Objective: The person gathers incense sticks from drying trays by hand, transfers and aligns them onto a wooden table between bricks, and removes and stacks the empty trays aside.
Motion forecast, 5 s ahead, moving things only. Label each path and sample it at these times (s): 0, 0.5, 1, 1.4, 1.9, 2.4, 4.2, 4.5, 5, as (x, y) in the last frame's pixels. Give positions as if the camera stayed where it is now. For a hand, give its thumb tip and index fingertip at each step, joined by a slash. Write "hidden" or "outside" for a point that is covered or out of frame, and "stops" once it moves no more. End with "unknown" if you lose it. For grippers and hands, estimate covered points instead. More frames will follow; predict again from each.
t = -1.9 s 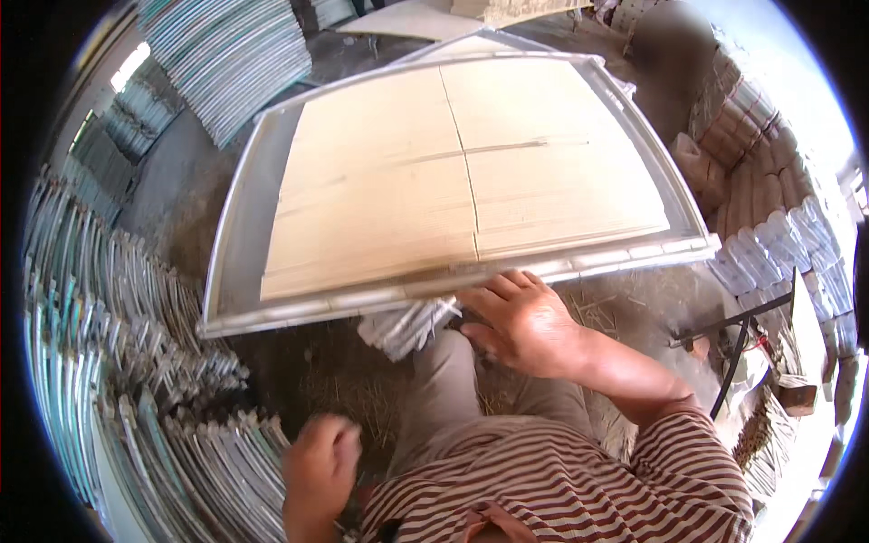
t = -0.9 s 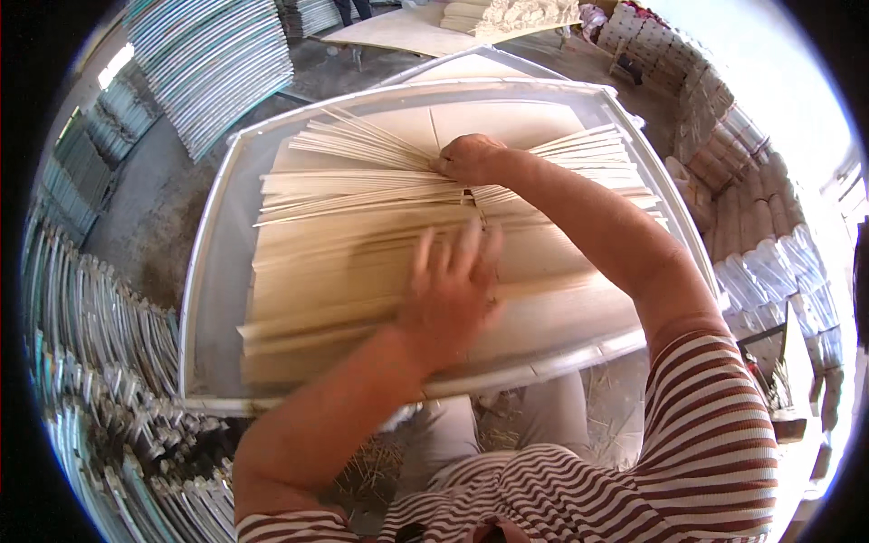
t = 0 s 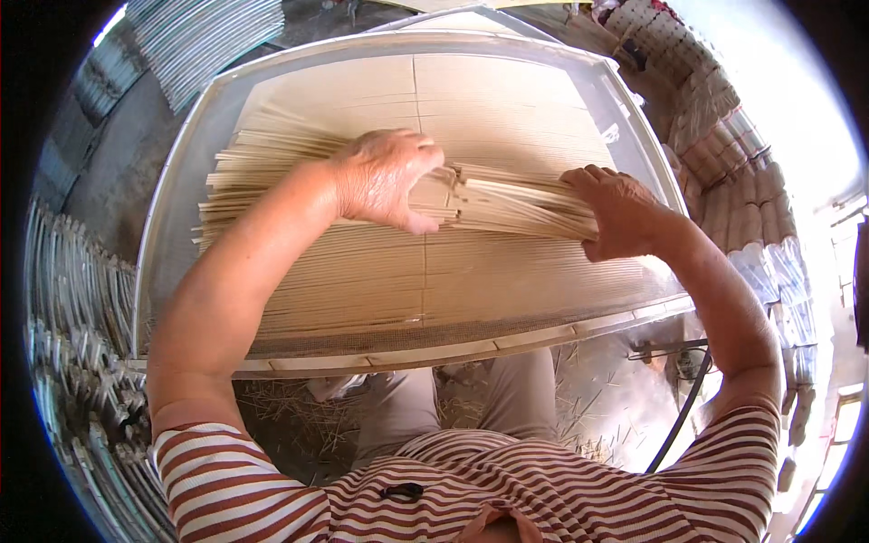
bunch of tan incense sticks: (407, 190) (343, 189) (298, 136) (331, 41) (697, 415) (749, 500) hidden hidden hidden
left hand: (426, 229)/(431, 170) (284, 261)/(317, 296) (281, 93)/(306, 92) (366, 143)/(367, 116) (692, 351)/(669, 327) (757, 487)/(746, 479) outside unknown
right hand: (590, 251)/(569, 174) (441, 115)/(454, 87) (283, 147)/(306, 96) (353, 186)/(353, 104) (618, 482)/(662, 392) (754, 487)/(750, 478) unknown

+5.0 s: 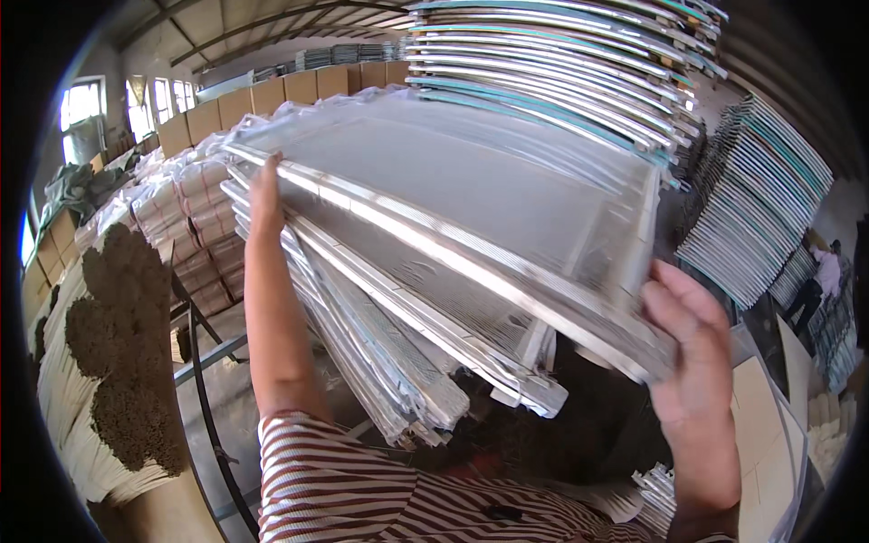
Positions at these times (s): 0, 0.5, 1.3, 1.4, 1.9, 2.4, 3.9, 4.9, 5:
white-framed mesh drying tray: (475, 190) (420, 203) (550, 213) hidden hidden hidden hidden hidden hidden
bunch of tan incense sticks: (763, 441) (763, 441) (763, 441) (763, 441) (763, 441) (780, 435) (769, 443) (765, 427) (764, 427)
left hand: (278, 156)/(275, 157) (258, 177)/(256, 154) (750, 173)/(761, 156) (797, 316)/(810, 285) (712, 507)/(744, 485) (716, 505)/(742, 487) (720, 472)/(736, 462) (750, 404)/(737, 418) (749, 404)/(738, 418)
right hand: (649, 297)/(637, 266) (395, 405)/(404, 337) (511, 455)/(521, 420) (584, 458)/(594, 430) (776, 445)/(786, 443) (773, 425)/(773, 435) (747, 542)/(762, 520) (751, 418)/(745, 426) (752, 419)/(746, 425)

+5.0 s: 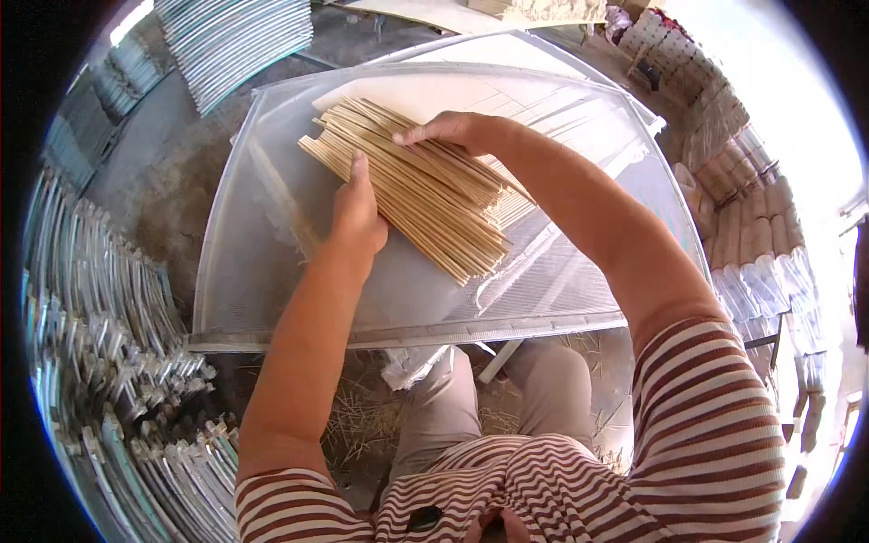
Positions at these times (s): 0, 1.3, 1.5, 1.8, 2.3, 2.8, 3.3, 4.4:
grey-framed mesh drying tray: (441, 204) (441, 204) (441, 204) (441, 204) (441, 204) (441, 204) (434, 179) hidden
bunch of tan incense sticks: (414, 183) (603, 204) (720, 424) (767, 513) (767, 516) (770, 514) hidden hidden
left hand: (358, 151)/(379, 167) (547, 103)/(519, 116) (706, 341)/(688, 321) (769, 483)/(761, 474) (768, 466)/(768, 459) (616, 438)/(615, 409) (474, 401)/(478, 380) unknown
right hand: (392, 152)/(404, 146) (553, 215)/(544, 148) (682, 398)/(689, 343) (760, 489)/(762, 477) (744, 488)/(742, 484) (674, 491)/(657, 471) (687, 242)/(685, 260) outside

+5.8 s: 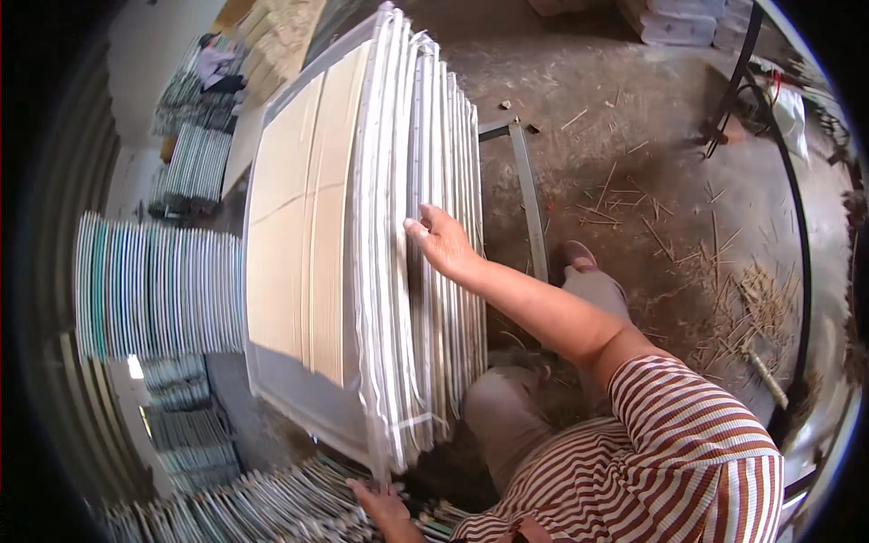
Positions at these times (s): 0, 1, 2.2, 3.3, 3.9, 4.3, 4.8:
white mesh tray with loose corner string: (306, 231) (352, 235) (366, 327) (396, 273) stops
bunch of tan incense sticks: (301, 217) (347, 243) (354, 278) (394, 271) (390, 286) (382, 283) (353, 306)
left hand: (348, 481)/(361, 472) (352, 482)/(364, 477) (332, 466)/(340, 447) (460, 357)/(403, 304) (427, 359)/(334, 319) (387, 316)/(324, 264) (399, 364)/(357, 306)
right hand: (407, 223)/(424, 204) (431, 259)/(431, 257) (481, 301)/(471, 305) (308, 230)/(317, 213) (320, 225)/(335, 188) (474, 254)/(392, 209) (459, 132)/(423, 124)

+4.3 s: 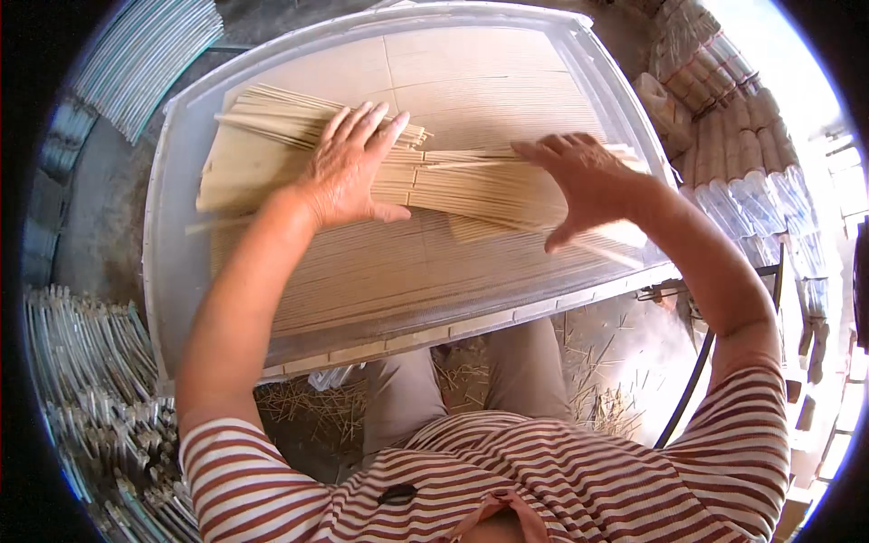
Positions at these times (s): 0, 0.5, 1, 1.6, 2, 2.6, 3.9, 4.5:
white mesh tray with loose corner string: (401, 183) (401, 183) (401, 183) (401, 183) (401, 183) (401, 183) (401, 183) (369, 138)
bunch of tan incense sticks: (407, 176) (339, 170) (321, 189) (280, 113) (378, 181) outside outside hidden
left hand: (406, 213)/(408, 108) (406, 274)/(419, 179) (259, 174)/(296, 185) (279, 188)/(272, 120) (300, 151)/(392, 130) outside/(686, 529) (416, 391)/(432, 374) (395, 370)/(410, 333)
right hand: (551, 235)/(524, 139) (597, 148)/(577, 113) (296, 174)/(334, 143) (279, 206)/(281, 122) (422, 473)/(412, 256) outside/(684, 529) (646, 453)/(643, 435) (670, 180)/(681, 164)

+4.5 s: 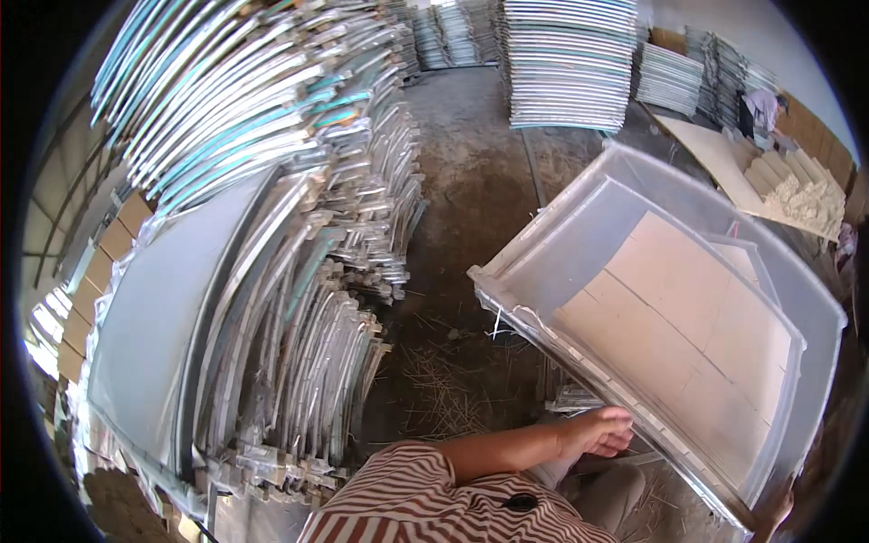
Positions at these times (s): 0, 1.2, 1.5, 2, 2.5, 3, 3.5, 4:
white mesh tray with loose corner string: (679, 319) (136, 321) (180, 319) (147, 375) (160, 374) hidden hidden hidden
bunch of tan incense sticks: (679, 339) (679, 339) (679, 339) (679, 339) (679, 339) (679, 339) (652, 383) (656, 373)
left hand: (627, 422)/(630, 422) (75, 383)/(86, 374) (96, 370)/(100, 374) (133, 411)/(137, 397) (152, 432)/(143, 418) (631, 431)/(657, 377) (656, 433)/(684, 392) (669, 414)/(705, 366)
right hand: (774, 488)/(787, 483) (142, 394)/(148, 317) (186, 513)/(143, 447) (205, 494)/(172, 465) (185, 484)/(166, 453) (662, 432)/(676, 416) (721, 262)/(731, 268) (689, 331)/(692, 339)

